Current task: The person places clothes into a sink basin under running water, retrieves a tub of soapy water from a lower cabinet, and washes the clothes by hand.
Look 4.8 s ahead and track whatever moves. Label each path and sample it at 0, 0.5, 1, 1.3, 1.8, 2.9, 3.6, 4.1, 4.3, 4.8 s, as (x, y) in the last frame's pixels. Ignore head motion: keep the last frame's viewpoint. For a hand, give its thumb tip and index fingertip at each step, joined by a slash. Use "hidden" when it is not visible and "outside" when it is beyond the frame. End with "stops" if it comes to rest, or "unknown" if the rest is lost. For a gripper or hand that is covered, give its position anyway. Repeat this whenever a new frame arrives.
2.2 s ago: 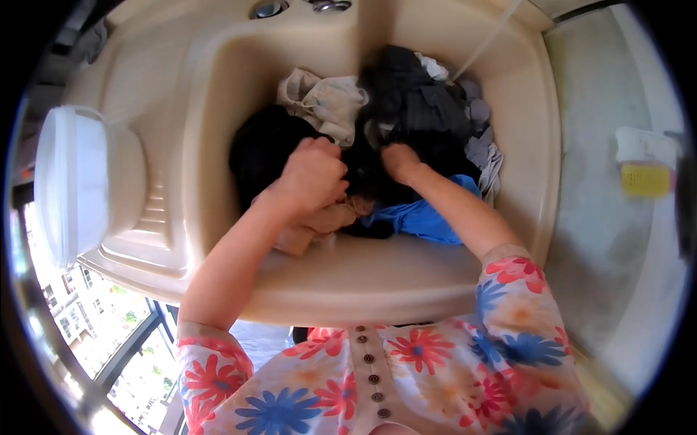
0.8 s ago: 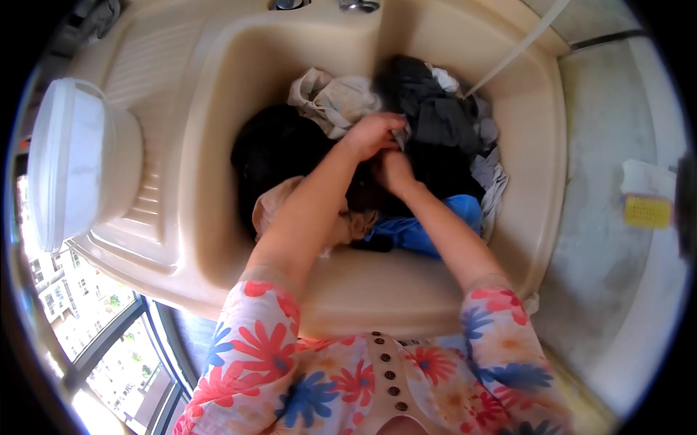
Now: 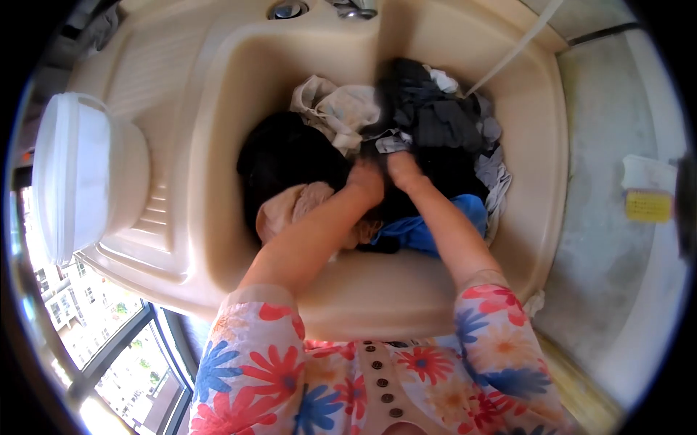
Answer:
dark grey garment: (427, 111) (424, 110) (426, 112) (424, 111) (424, 109) (427, 111) (427, 110) (437, 114) (437, 114) (424, 97)
left hand: (375, 185)/(372, 176) (372, 183)/(369, 176) (370, 189)/(368, 181) (371, 187)/(369, 180) (369, 188)/(367, 184) (366, 188)/(364, 177) (365, 181)/(366, 166) (388, 185)/(381, 174) (421, 163)/(428, 141) (484, 134)/(500, 94)
right hand: (391, 162)/(385, 155) (379, 146)/(375, 139) (384, 154)/(378, 142) (384, 154)/(382, 143) (386, 153)/(377, 142) (387, 154)/(387, 148) (379, 164)/(377, 157) (458, 94)/(453, 99) (469, 72)/(464, 75) (451, 95)/(454, 88)

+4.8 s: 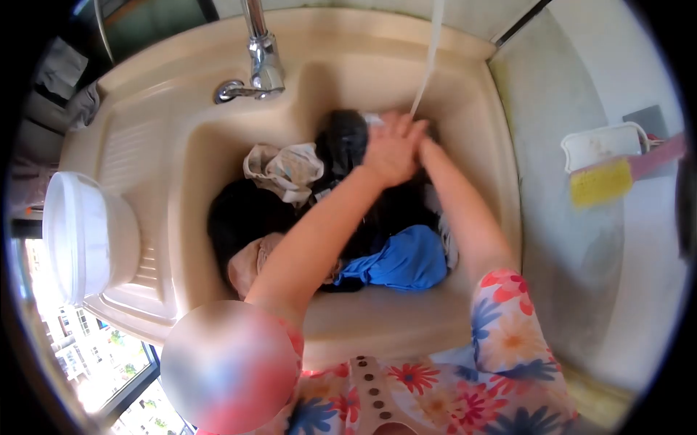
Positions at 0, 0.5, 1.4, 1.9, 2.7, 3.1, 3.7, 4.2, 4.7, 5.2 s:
dark grey garment: (357, 144) (352, 147) (377, 210) (344, 190) (345, 229) (376, 205) (370, 175) (381, 192) (308, 186) (368, 197)
cream patterned garment: (283, 170) (283, 170) (332, 184) (291, 155) (311, 194) (339, 161) (319, 137) stops
black garment: (246, 214) (246, 214) (246, 214) (246, 214) (259, 241) (286, 221) (308, 215) (320, 220) (299, 229) (339, 253)
left hand: (414, 164)/(421, 122) (355, 204)/(351, 166) (322, 198)/(318, 187) (285, 162)/(275, 155) (320, 245)/(322, 215) (369, 210)/(364, 183) (287, 256)/(279, 203) (280, 244)/(288, 216) (260, 258)/(261, 232) (290, 261)/(300, 249)
right hand: (385, 134)/(390, 126) (356, 176)/(362, 167) (386, 214)/(394, 215) (355, 138)/(362, 142) (359, 245)/(365, 226) (385, 214)/(392, 197) (351, 131)/(356, 120) (402, 161)/(387, 143) (233, 176)/(229, 154) (360, 229)/(366, 213)

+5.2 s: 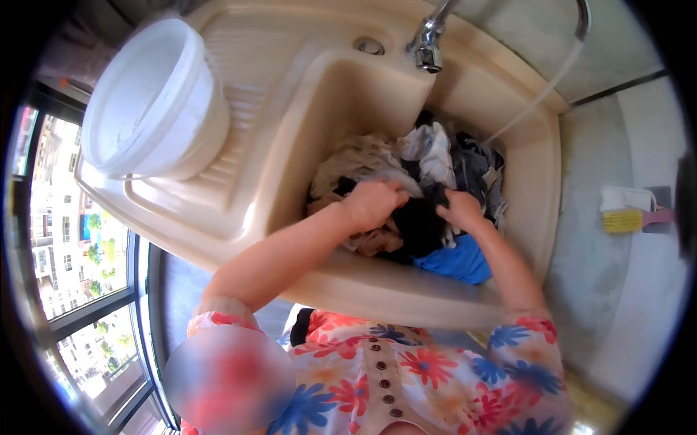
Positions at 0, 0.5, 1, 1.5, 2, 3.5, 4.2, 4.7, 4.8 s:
blue garment: (457, 261) (457, 261) (449, 258) (474, 220) (459, 224) (461, 220) (469, 208) stops
dark grey garment: (457, 183) (464, 166) (464, 166) (464, 166) (451, 182) (423, 201) (400, 169) stops
cream patterned garment: (427, 150) (427, 150) (427, 150) (427, 150) (427, 150) (427, 150) (353, 158) (348, 156) (345, 159)
black garment: (414, 223) (404, 219) (446, 149) stops
left hand: (383, 212)/(397, 204) (375, 203)/(379, 152) (370, 197)/(379, 147) (401, 208)/(393, 186) (468, 156)/(462, 142) (438, 160)/(427, 148) (356, 150)/(350, 155) (357, 125)/(346, 118) (360, 131)/(353, 113)
right hand: (439, 208)/(446, 197) (401, 164)/(400, 147) (465, 262)/(476, 224) (489, 199)/(504, 184) (472, 184)/(486, 170) (473, 187)/(489, 172) (426, 174)/(427, 167) (448, 168)/(445, 164) (430, 182)/(426, 174)

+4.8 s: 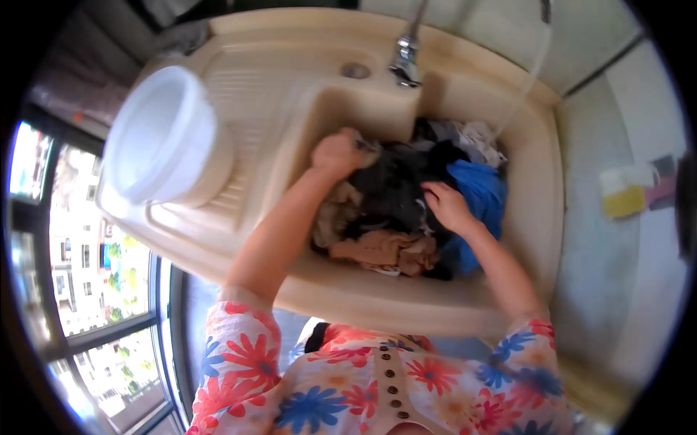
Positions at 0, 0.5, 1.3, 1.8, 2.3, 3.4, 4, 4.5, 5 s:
white plastic bucket: (167, 138) (167, 138) (189, 148) (196, 151) (177, 121) (191, 122) stops
tan underwear: (381, 251) (381, 251) (381, 251) (381, 251) (381, 251) (381, 251) (411, 236) (518, 209) (466, 213)
cream patterned garment: (344, 179) (341, 204) stops
small white cloth: hidden (156, 154) (156, 154) (195, 184) (479, 133) (512, 210) (515, 216) (519, 213) (523, 210)
left hand: (355, 152)/(349, 136) (95, 120)/(93, 109) (115, 146)/(116, 110) (124, 128)/(123, 93) (111, 138)/(115, 129) (433, 212)/(446, 194) (400, 248)/(423, 238) (530, 199)/(534, 174) (470, 217)/(467, 209)
right hand: (428, 194)/(424, 187) (462, 182)/(461, 177) (214, 132)/(224, 123) (194, 181)/(206, 170) (476, 97)/(462, 98) (502, 197)/(495, 198) (501, 196)/(494, 198) (518, 198)/(512, 194) (510, 197)/(505, 202)

